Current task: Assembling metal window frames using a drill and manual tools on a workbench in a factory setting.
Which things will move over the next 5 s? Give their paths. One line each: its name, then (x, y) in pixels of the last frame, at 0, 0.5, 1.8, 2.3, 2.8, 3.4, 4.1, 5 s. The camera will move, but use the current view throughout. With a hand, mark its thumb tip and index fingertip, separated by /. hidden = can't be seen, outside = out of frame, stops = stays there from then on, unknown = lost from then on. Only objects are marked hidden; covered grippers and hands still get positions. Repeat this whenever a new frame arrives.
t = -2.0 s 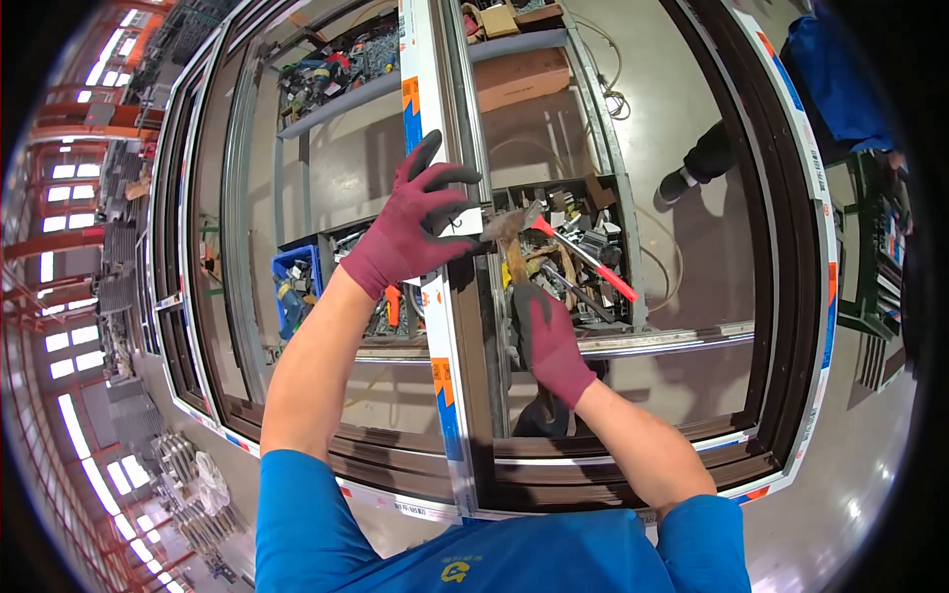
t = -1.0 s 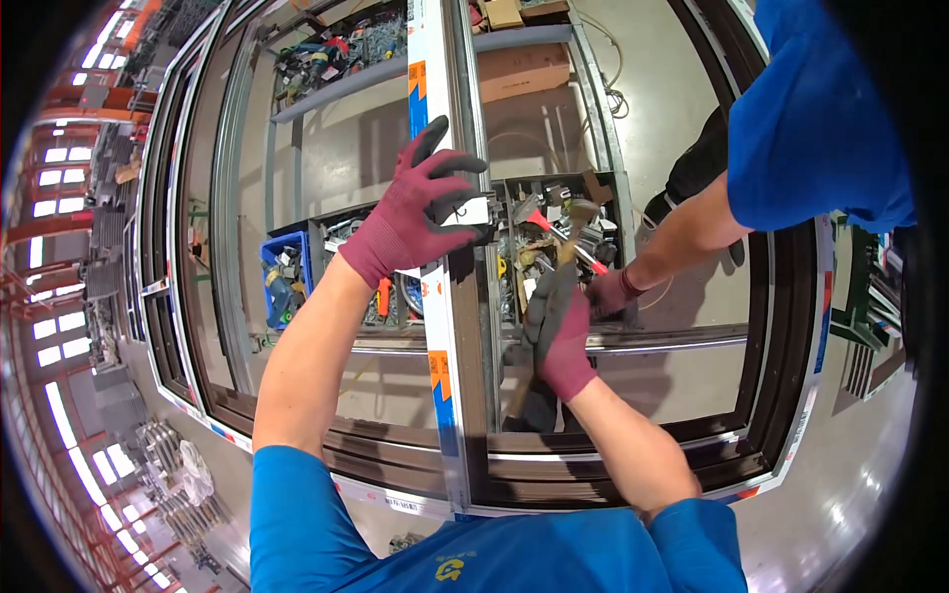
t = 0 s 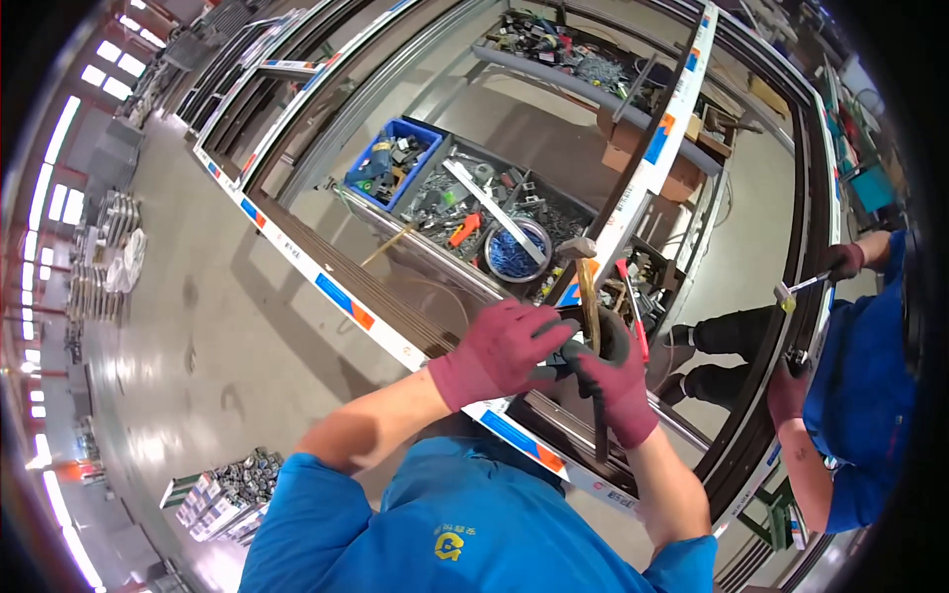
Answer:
wooden-handled hammer: (592, 316) (498, 245) hidden (512, 257) (512, 257) (512, 257) hidden hidden
small silver metal block: (558, 353) (324, 248) hidden (304, 241) hidden hidden hidden hidden
blue corded drill with yellow tape: (377, 163) (377, 163) (393, 166) (391, 142) (431, 247) (574, 452) (609, 391) (734, 384)
left hand: (546, 376)/(574, 330) (350, 256)/(348, 221) (318, 277)/(325, 259) (329, 240)/(315, 206) (384, 285)/(377, 241) (517, 462)/(543, 421) (566, 424)/(582, 388) (717, 394)/(716, 403)
right hand: (572, 347)/(584, 318) (499, 264)/(516, 266) (387, 169)/(410, 171) (387, 150)/(407, 148) (390, 268)/(442, 250) (553, 474)/(579, 451) (657, 506)/(668, 500) (728, 477)/(762, 468)

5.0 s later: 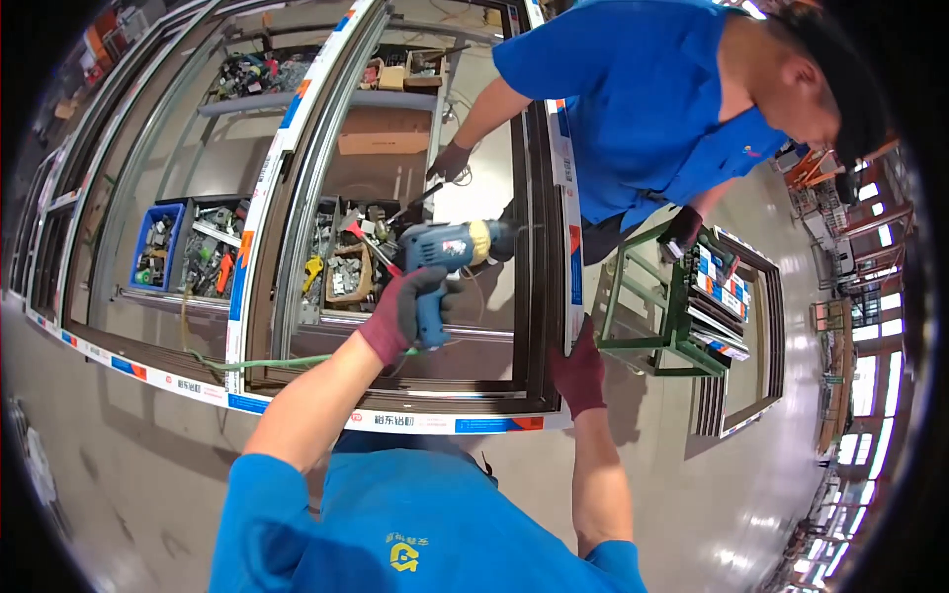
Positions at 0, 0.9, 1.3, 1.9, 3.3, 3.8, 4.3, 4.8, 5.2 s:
blue corded drill with yellow tape: (442, 252) (466, 222) (463, 224) (464, 220) (468, 208) (471, 209) (469, 206) (474, 207) (480, 204)
left hand: (436, 273)/(450, 282) (460, 238)/(471, 248) (457, 239)/(466, 248) (459, 233)/(465, 246) (468, 219)/(469, 231) (469, 222)/(474, 230) (469, 218)/(469, 230) (470, 218)/(476, 229) (482, 214)/(485, 226)
right hand: (549, 343)/(587, 313) (569, 356)/(594, 331) (569, 362)/(595, 335) (572, 366)/(598, 336) (565, 360)/(593, 330) stops

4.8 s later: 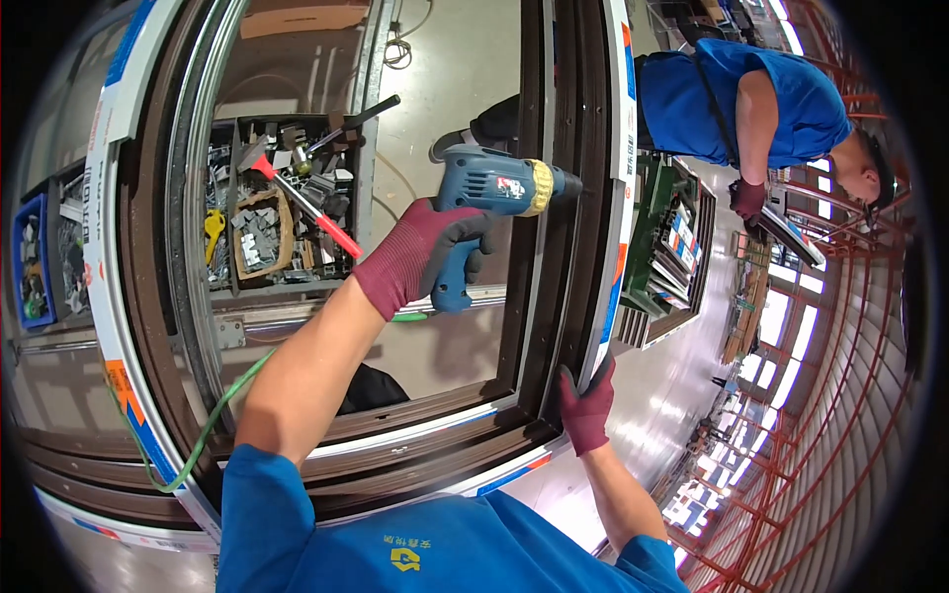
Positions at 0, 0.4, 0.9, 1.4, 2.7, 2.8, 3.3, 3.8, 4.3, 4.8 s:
blue corded drill with yellow tape: (488, 191) (499, 190) (479, 190) (498, 181) (510, 173) (512, 173) (512, 176) (529, 187) (436, 158) (451, 223)
left hand: (484, 216)/(485, 225) (506, 215)/(502, 225) (474, 225)/(477, 241) (492, 220)/(493, 232) (512, 207)/(505, 221) (510, 207)/(503, 222) (514, 207)/(506, 221) (534, 221)/(527, 232) (402, 195)/(405, 190) (420, 364)/(411, 321)
right hand: (563, 373)/(602, 344) (564, 372)/(602, 345) (565, 374)/(601, 346) (564, 376)/(600, 347) (559, 374)/(601, 344) (558, 375)/(600, 346) (560, 374)/(603, 345) (562, 374)/(602, 346) (544, 371)/(595, 348) (442, 328)/(406, 285)

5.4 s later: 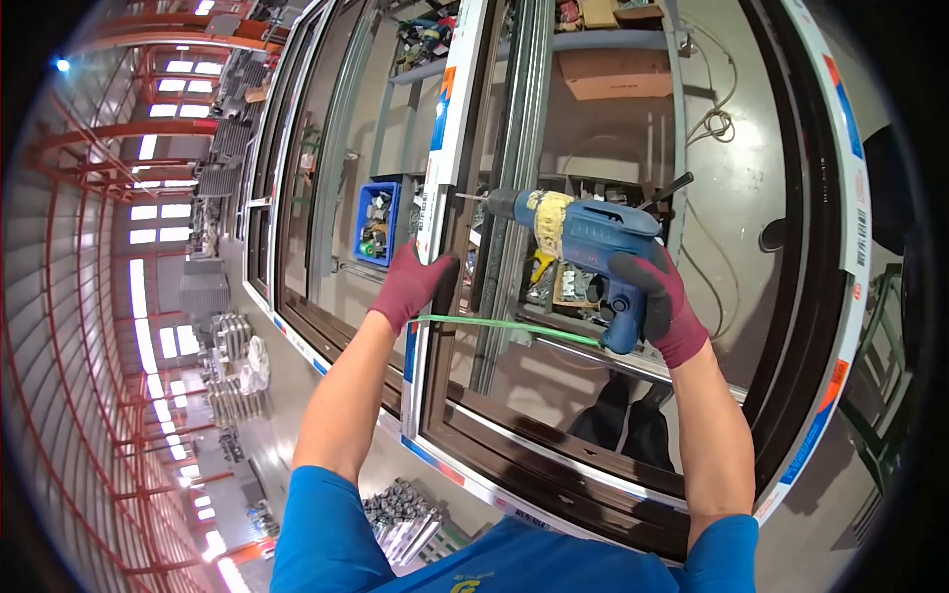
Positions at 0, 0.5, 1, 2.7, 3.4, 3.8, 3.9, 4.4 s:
blue corded drill with yellow tape: (593, 237) (567, 228) (569, 224) (565, 213) (554, 215) (554, 211) (553, 211) (546, 212)
right hand: (617, 258)/(609, 232) (590, 248)/(588, 224) (591, 240)/(589, 220) (588, 229)/(585, 206) (575, 232)/(572, 206) (575, 229)/(572, 203) (574, 229)/(573, 202) (557, 237)/(555, 202)

